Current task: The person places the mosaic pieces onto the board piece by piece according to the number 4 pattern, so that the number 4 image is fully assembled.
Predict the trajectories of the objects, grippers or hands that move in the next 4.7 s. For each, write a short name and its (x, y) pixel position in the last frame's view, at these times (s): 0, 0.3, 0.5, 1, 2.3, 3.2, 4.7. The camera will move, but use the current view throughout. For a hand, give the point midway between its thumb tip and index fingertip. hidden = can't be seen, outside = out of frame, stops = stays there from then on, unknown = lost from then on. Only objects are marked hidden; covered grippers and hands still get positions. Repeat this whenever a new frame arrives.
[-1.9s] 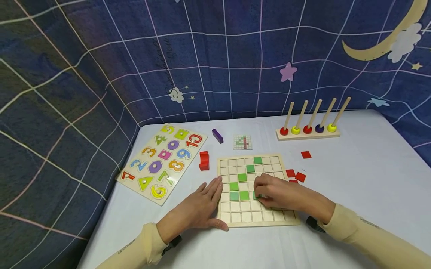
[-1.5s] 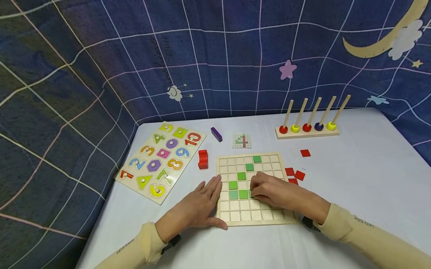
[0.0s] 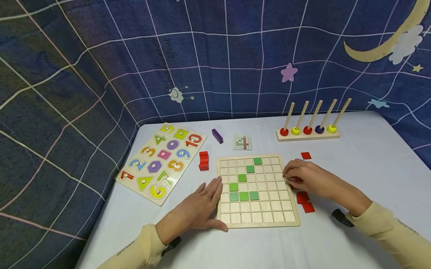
red square mosaic tile: hidden (300, 176) (301, 176) (301, 176) (258, 168) stops
right hand: (282, 183) (288, 180) (289, 180) (287, 180) (255, 172) (260, 174) (278, 179)

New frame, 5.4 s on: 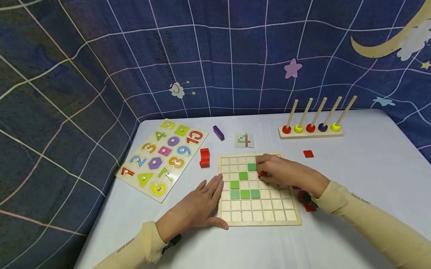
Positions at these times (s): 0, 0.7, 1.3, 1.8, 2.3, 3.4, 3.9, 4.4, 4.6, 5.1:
red square mosaic tile: (308, 154) (308, 154) (308, 154) (312, 155) (311, 153) (278, 173) (263, 184) stops
right hand: (256, 179) (256, 179) (274, 171) (301, 160) (306, 157) (274, 178) (260, 187) (259, 187) (261, 186) (278, 183)

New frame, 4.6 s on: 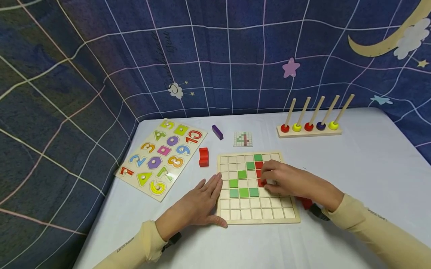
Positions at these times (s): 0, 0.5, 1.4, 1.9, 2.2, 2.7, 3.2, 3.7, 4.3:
red square mosaic tile: hidden hidden (294, 183) (286, 186) (274, 193) (263, 193) stops
right hand: (260, 185) (276, 181) (291, 186) (281, 189) (271, 195) (260, 195) (261, 196) (272, 195) (297, 197)

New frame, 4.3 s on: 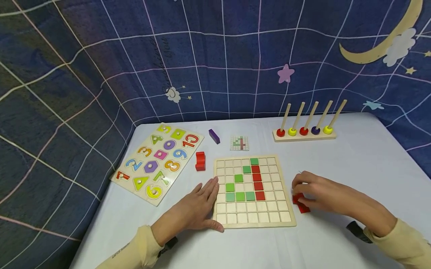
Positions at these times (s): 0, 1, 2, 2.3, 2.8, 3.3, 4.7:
red square mosaic tile: (299, 197) (300, 194) (266, 202) (262, 206) stops
right hand: (292, 199) (293, 196) (261, 204) (256, 206) (258, 208) (263, 208) (290, 198)

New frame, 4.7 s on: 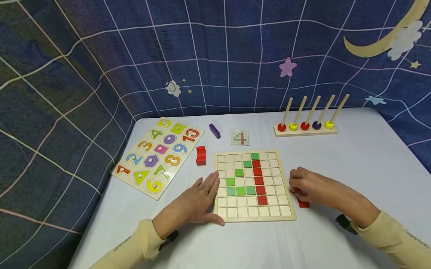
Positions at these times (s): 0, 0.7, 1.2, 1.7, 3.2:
red square mosaic tile: (294, 190) (270, 206) (262, 212) stops
right hand: (291, 193) (266, 206) (259, 213) (260, 214) (297, 206)

